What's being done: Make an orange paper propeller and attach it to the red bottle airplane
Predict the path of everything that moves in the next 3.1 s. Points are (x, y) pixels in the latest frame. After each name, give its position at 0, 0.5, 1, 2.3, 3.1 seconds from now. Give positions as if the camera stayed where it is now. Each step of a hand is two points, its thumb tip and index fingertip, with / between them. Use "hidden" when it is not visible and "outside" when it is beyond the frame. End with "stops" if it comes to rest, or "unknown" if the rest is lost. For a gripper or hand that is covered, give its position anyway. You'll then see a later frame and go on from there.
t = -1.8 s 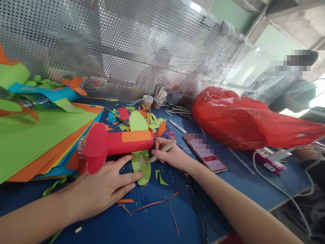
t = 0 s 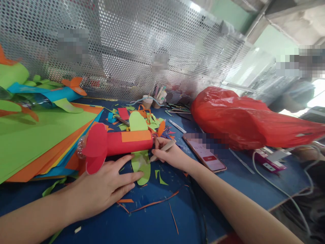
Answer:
beige pen: (164, 149) (167, 147) (181, 138) (190, 138) (181, 146)
left hand: (131, 182)/(141, 174) (131, 181)/(142, 174) (129, 181)/(143, 174) (138, 130)/(129, 142) (157, 136)/(150, 130)
right hand: (151, 152)/(158, 152) (155, 145)/(163, 147) (178, 124)/(176, 136) (181, 122)/(177, 127) (169, 132)/(171, 137)

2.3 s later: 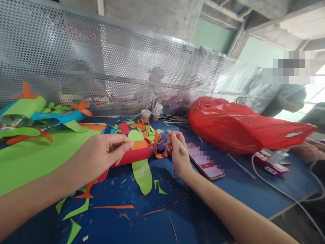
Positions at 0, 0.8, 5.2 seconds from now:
red bottle airplane with green wings: (127, 155) (121, 158) (132, 144)
beige pen: (181, 146) (173, 154) (172, 141)
left hand: (132, 143)/(127, 154) (154, 147)/(148, 142) (103, 154)/(101, 144)
right hand: (172, 133)/(170, 138) (161, 143)/(164, 147) (161, 136)/(165, 139)

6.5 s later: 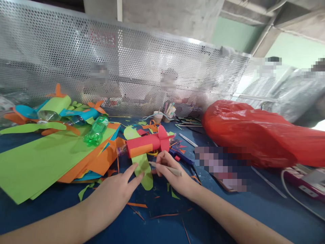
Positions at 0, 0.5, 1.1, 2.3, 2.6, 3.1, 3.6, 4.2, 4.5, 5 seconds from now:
beige pen: (166, 168) (161, 165) (155, 169) (160, 174) (159, 169) (159, 166) (167, 167) (159, 169) (155, 169) (161, 163)
left hand: (119, 189)/(142, 175) (124, 190)/(145, 185) (119, 196)/(145, 186) stops
right hand: (155, 163)/(159, 165) (151, 160)/(158, 163) (148, 164)/(153, 167) (155, 170)/(158, 172) (152, 165)/(157, 167) (149, 162)/(155, 165) (161, 166)/(165, 167) (153, 166)/(157, 167) (147, 166)/(153, 168) (153, 158)/(159, 161)

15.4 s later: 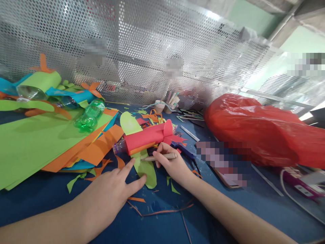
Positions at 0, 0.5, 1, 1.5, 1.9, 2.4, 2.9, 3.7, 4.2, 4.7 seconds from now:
right hand: (152, 151)/(158, 156) (149, 153)/(157, 157) (149, 154)/(156, 157) (152, 152)/(158, 156) (153, 153)/(159, 156) (152, 153)/(158, 157) (151, 153)/(158, 157) (152, 152)/(159, 156) (157, 146)/(162, 155) (155, 151)/(159, 152)

